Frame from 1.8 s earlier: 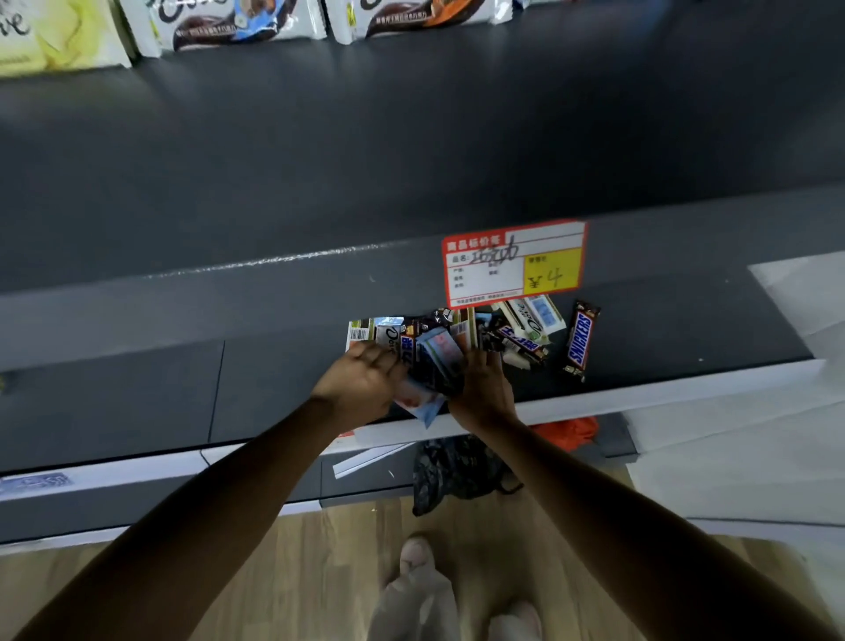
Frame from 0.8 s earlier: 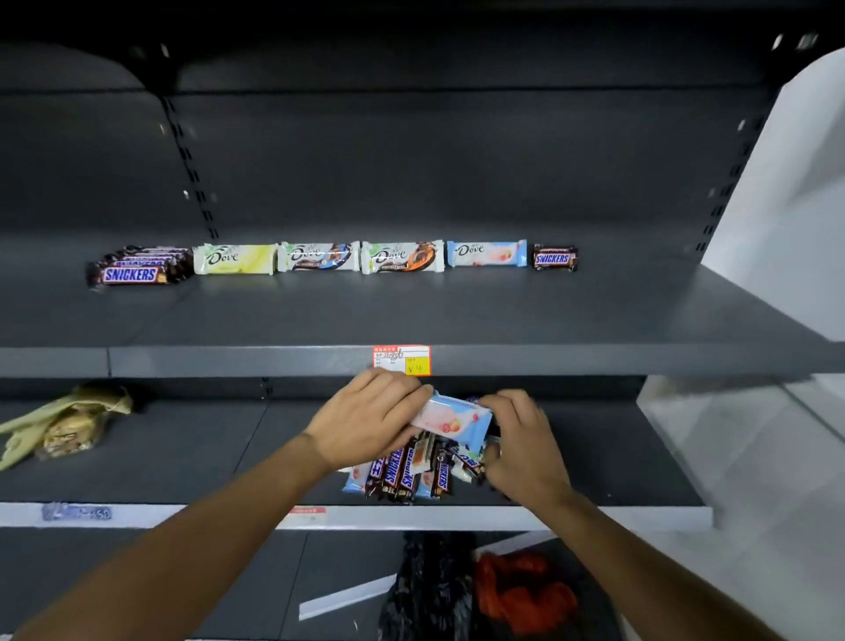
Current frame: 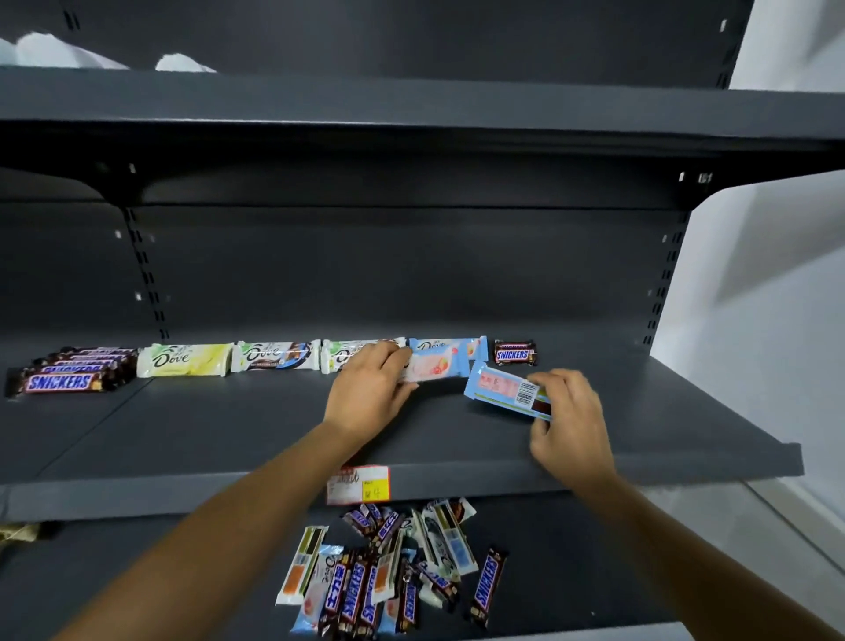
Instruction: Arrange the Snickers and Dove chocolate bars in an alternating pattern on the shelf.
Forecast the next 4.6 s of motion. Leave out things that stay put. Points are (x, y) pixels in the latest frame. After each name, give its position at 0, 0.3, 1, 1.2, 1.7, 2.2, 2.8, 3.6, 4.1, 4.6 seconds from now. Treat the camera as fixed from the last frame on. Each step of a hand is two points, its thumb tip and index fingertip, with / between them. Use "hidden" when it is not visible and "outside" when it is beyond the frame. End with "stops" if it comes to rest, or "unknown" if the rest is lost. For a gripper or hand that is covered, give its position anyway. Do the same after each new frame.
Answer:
light blue Dove bar: (425, 362) (449, 354) (456, 349) (455, 349) (460, 347) (459, 346) hidden hidden hidden hidden
light blue Dove bar: (510, 393) (500, 351) (479, 314) (478, 318) (476, 321) (470, 312) (471, 343) (457, 354) stops
left hand: (409, 389)/(404, 356) (433, 378)/(433, 352) (447, 350)/(447, 336) (445, 349)/(445, 340) (454, 347)/(449, 326) (450, 327)/(442, 319) (450, 340)/(458, 328) (449, 360)/(448, 340) (441, 357)/(446, 338) (442, 356)/(446, 337)
right hand: (546, 426)/(533, 381) (530, 380)/(517, 342) (500, 342)/(491, 311) (495, 344)/(491, 313) (489, 349)/(487, 318) (489, 320)/(478, 315) (478, 336)/(466, 333) (495, 361)/(484, 346) (491, 360)/(480, 351) (486, 366)/(475, 358)

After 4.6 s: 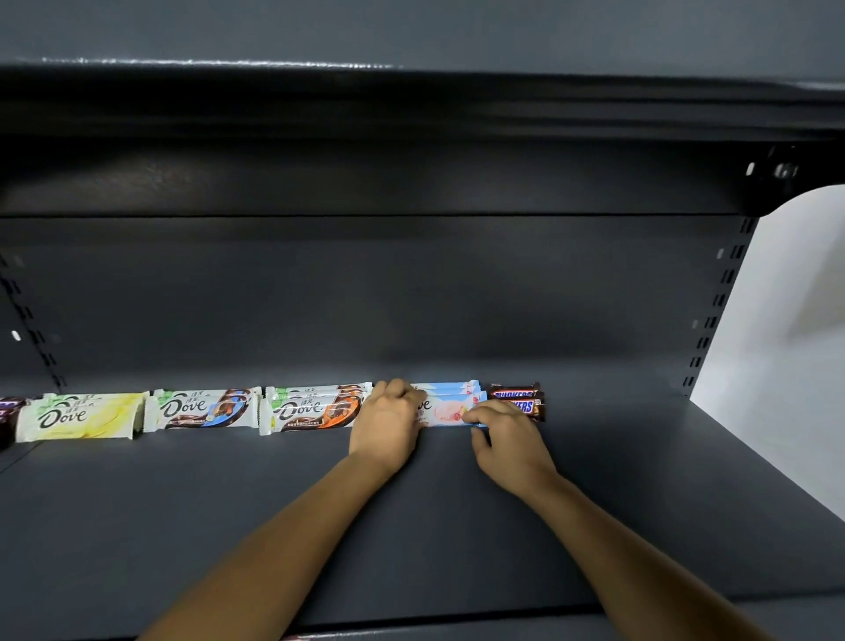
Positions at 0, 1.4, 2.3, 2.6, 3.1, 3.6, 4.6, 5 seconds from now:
left hand: (419, 411)/(425, 383) (337, 619)/(348, 569) outside outside outside outside outside outside
right hand: (477, 427)/(463, 413) (376, 602)/(377, 564) outside outside outside outside outside outside

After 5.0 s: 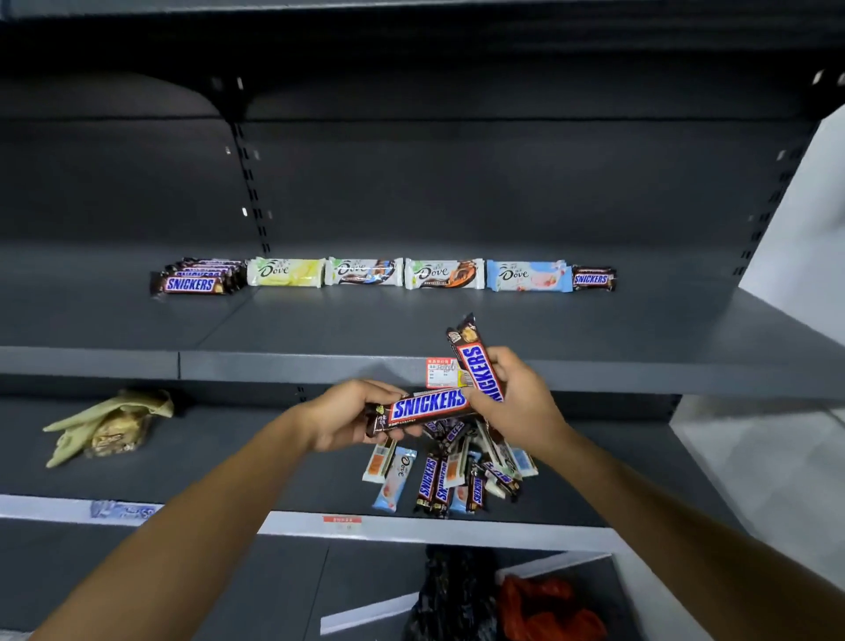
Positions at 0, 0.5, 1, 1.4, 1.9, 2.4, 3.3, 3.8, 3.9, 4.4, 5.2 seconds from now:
long Snickers bar: (422, 406) (430, 324) (379, 304) (312, 292) (217, 291) (200, 296) (172, 283) (181, 282) stops
long Snickers bar: (479, 369) (482, 294) (417, 278) (331, 265) (260, 268) (227, 266) (212, 266) (211, 260) (206, 255) (188, 271) (160, 285)
left hand: (397, 399)/(420, 405) (418, 330)/(429, 322) (381, 311)/(384, 284) (301, 292)/(310, 271) (202, 292)/(208, 270) (185, 296)/(193, 277) (193, 267)/(205, 269) (246, 278)/(242, 252) (240, 273)/(239, 252) (201, 293)/(217, 270) (172, 305)/(190, 285)
right hand: (464, 388)/(470, 361) (463, 311)/(470, 290) (402, 294)/(411, 276) (327, 284)/(338, 259) (268, 287)/(278, 264) (240, 286)/(247, 264) (226, 288)/(235, 263) (240, 254)/(236, 266) (240, 257)/(233, 267) (225, 289)/(221, 268) (207, 297)/(210, 273)

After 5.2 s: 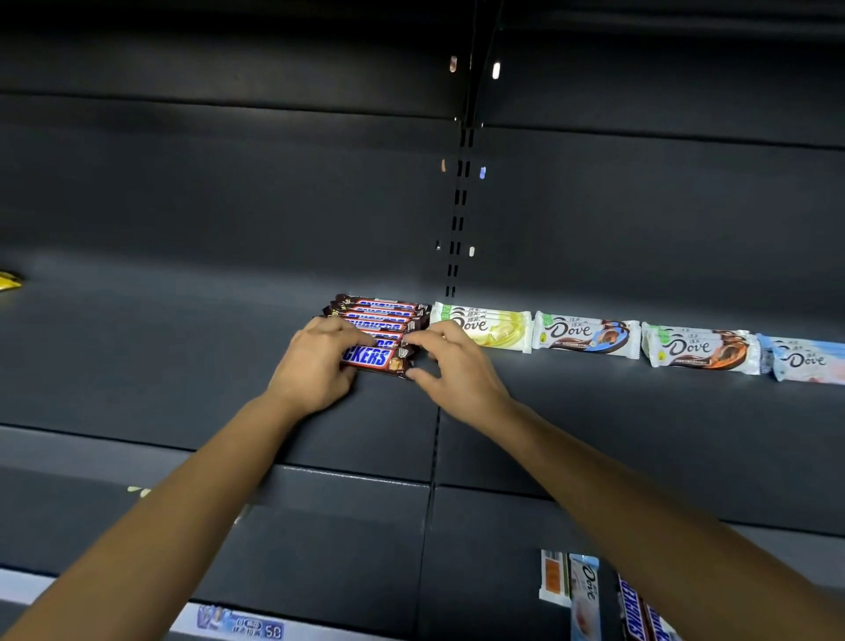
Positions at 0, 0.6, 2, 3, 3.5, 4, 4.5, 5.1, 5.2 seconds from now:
long Snickers bar: (363, 355) (356, 357) (400, 367) (383, 371) stops
light blue Dove bar: (585, 599) (585, 599) (585, 599) (585, 599) (585, 599) (585, 599) (587, 608) (592, 628) (597, 621)
long Snickers bar: (632, 611) (632, 611) (632, 611) (632, 611) (632, 611) (632, 611) (631, 590) (635, 599) (641, 604)
white and orange Dove bar: (554, 578) (554, 578) (554, 578) (554, 578) (554, 578) (554, 578) (554, 578) (521, 565) (522, 565)
left hand: (347, 370)/(370, 342) (302, 322)/(309, 323) (384, 346)/(378, 333) (718, 630)/(720, 620) (604, 618)/(602, 608) (604, 611)/(585, 591) (574, 604)/(605, 603) (582, 617)/(585, 600) (582, 605)/(587, 596)
right hand: (408, 368)/(408, 332) (390, 366)/(392, 338) (462, 379)/(467, 355) (788, 631)/(778, 632) outside (640, 626)/(628, 606) (621, 615)/(634, 598) (648, 636)/(654, 606) (652, 635)/(664, 597)

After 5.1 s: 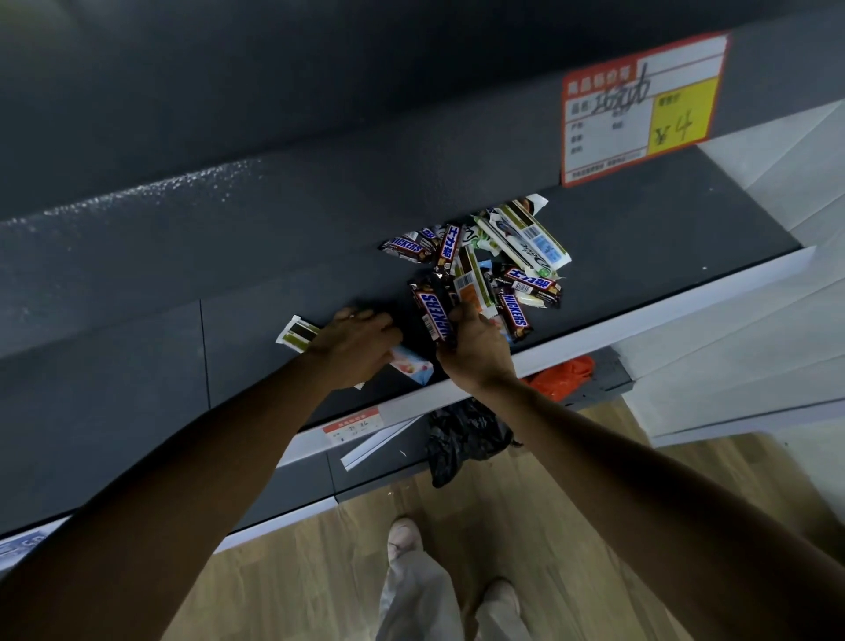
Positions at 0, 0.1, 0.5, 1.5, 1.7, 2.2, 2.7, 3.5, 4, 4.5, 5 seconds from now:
light blue Dove bar: (400, 358) (403, 350) (418, 356) (726, 87) outside outside outside outside outside outside outside
long Snickers bar: (434, 313) (440, 314) (466, 308) outside outside outside outside outside outside outside outside
white and orange Dove bar: (306, 338) (306, 338) (320, 352) stops
left hand: (389, 353)/(393, 336) (386, 343)/(393, 331) (416, 371)/(413, 326) (706, 167)/outside outside outside outside outside outside outside outside
right hand: (447, 341)/(454, 310) (450, 338)/(461, 298) (481, 331)/(481, 287) (707, 121)/outside outside outside outside outside outside outside outside

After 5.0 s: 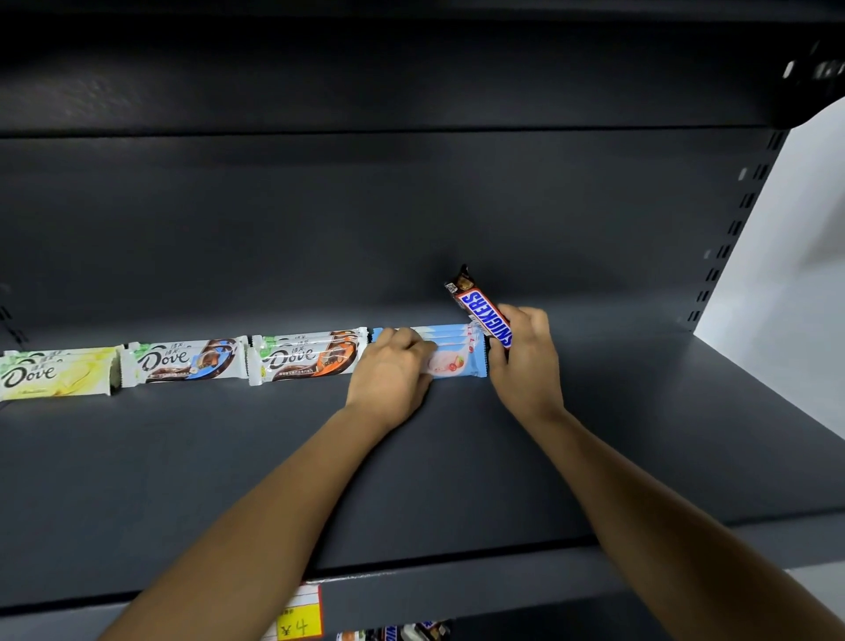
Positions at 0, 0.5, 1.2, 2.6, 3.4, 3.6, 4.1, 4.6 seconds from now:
long Snickers bar: (485, 316) (456, 321) (427, 319) (37, 419) outside outside outside outside
left hand: (428, 368)/(433, 339) (422, 340)/(414, 332) (417, 312)/(432, 304) (11, 434)/(37, 399) outside outside outside outside
right hand: (494, 334)/(502, 303) (478, 344)/(476, 309) (453, 345)/(435, 315) (78, 435)/(59, 403) outside outside outside outside

